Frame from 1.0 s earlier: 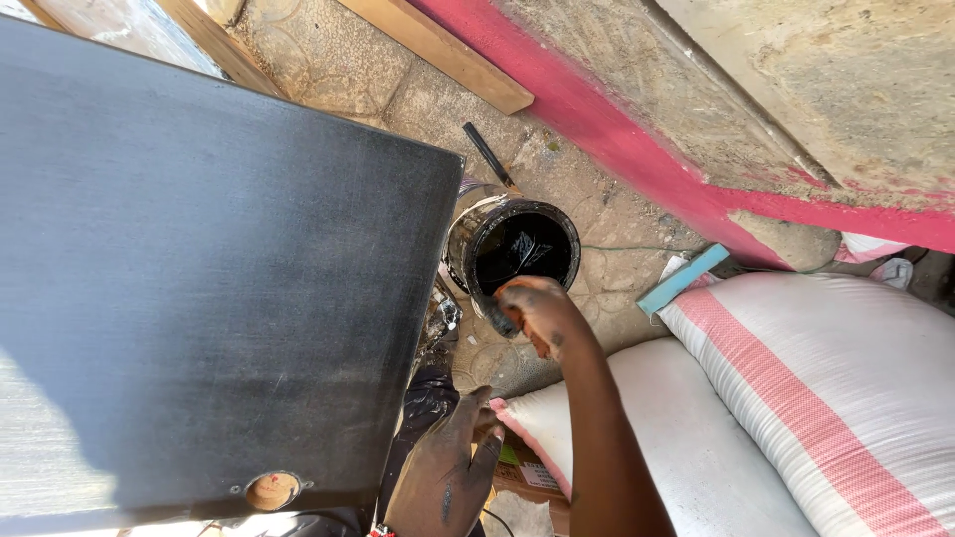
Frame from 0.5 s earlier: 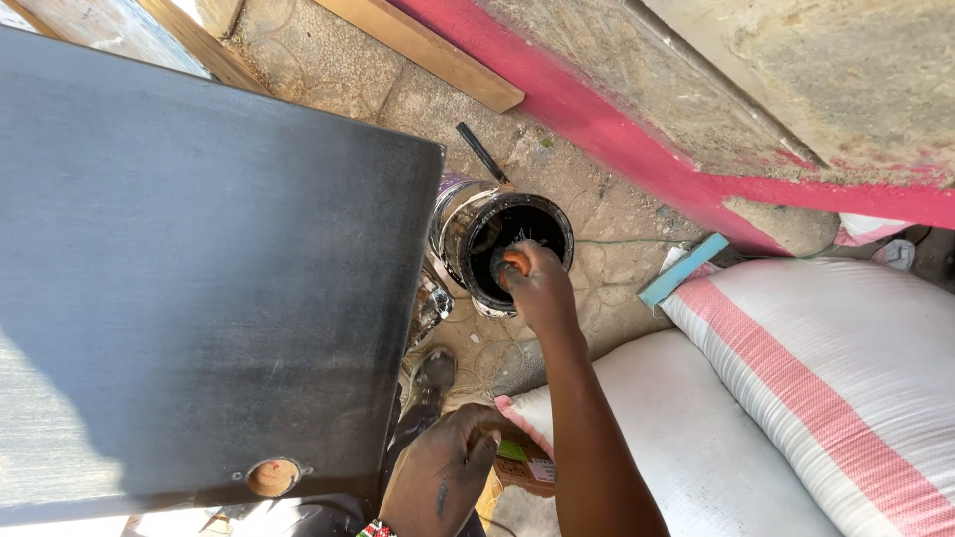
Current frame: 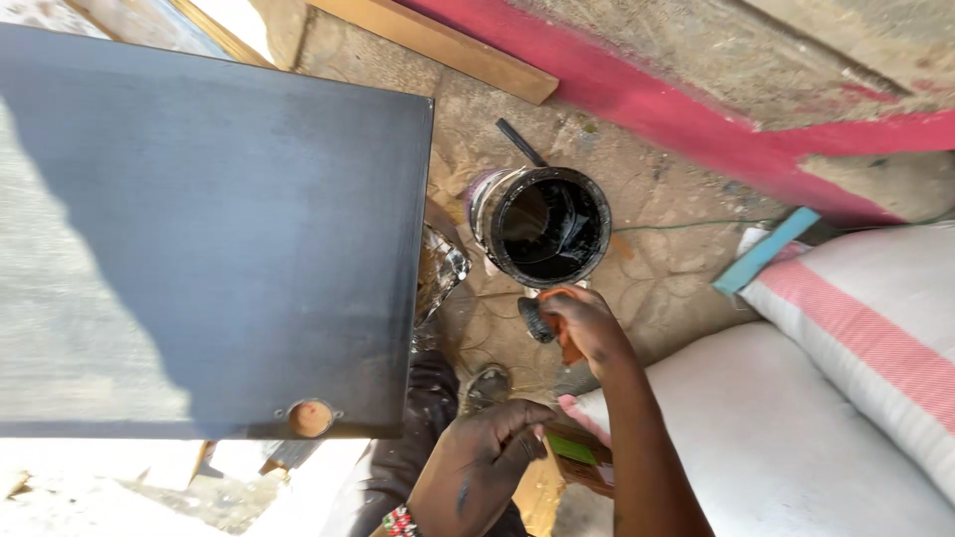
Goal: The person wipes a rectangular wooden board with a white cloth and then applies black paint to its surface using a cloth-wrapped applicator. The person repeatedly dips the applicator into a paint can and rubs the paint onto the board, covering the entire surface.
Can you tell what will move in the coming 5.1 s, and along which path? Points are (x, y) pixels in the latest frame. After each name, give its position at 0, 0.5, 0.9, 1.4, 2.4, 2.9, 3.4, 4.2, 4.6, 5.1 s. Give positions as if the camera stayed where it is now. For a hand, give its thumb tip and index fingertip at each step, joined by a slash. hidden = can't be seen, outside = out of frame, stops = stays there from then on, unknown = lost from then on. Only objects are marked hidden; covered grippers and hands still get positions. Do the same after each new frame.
dark grey rectangular wooden board: (172, 246) (172, 246) (105, 265) (122, 262) (98, 240) (102, 248) (108, 264) (106, 276) (141, 257) (155, 222)
orange cloth applicator with black tip: (546, 318) (490, 368) (428, 407) (420, 484) (460, 130) (445, 220) (419, 479) (522, 292) (497, 224) (414, 491)
left hand: (534, 430)/(560, 417) (290, 236)/(230, 198) (287, 246)/(205, 191) (303, 254)/(208, 188) (330, 268)/(209, 189) (328, 265)/(211, 191) (314, 253)/(213, 195) (380, 82)/(329, 145) (409, 62)/(357, 133) (429, 58)/(379, 113)
right hand: (549, 302)/(542, 302) (496, 374)/(500, 336) (432, 410)/(425, 385) (421, 474)/(410, 459) (473, 93)/(445, 103) (451, 188)/(444, 184) (422, 464)/(408, 457) (534, 293)/(526, 261) (511, 216)/(493, 186) (417, 497)/(410, 484)

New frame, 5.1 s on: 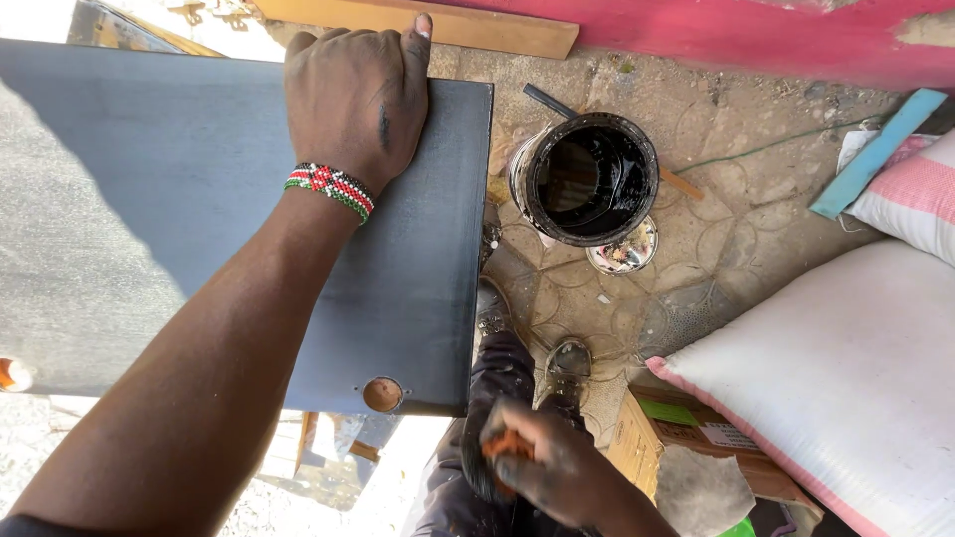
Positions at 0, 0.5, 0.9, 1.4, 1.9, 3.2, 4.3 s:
dark grey rectangular wooden board: (216, 231) (215, 227) (218, 229) (232, 235) (237, 247) (219, 268) (225, 293)
orange cloth applicator with black tip: (494, 450) (487, 271) (568, 66) (494, 423) (541, 121) (569, 143) (689, 199)
left hand: (420, 17)/(390, 90) (423, 20)/(395, 92) (424, 18)/(397, 95) (412, 12)/(383, 83) (413, 12)/(385, 109) (472, 86)/(442, 171) (364, 106)/(327, 158)
right hand: (496, 455)/(490, 445) (502, 265)/(493, 263) (563, 58)/(568, 45) (497, 424)/(498, 411) (557, 114)/(534, 85) (572, 131)/(561, 115) (708, 172)/(682, 151)

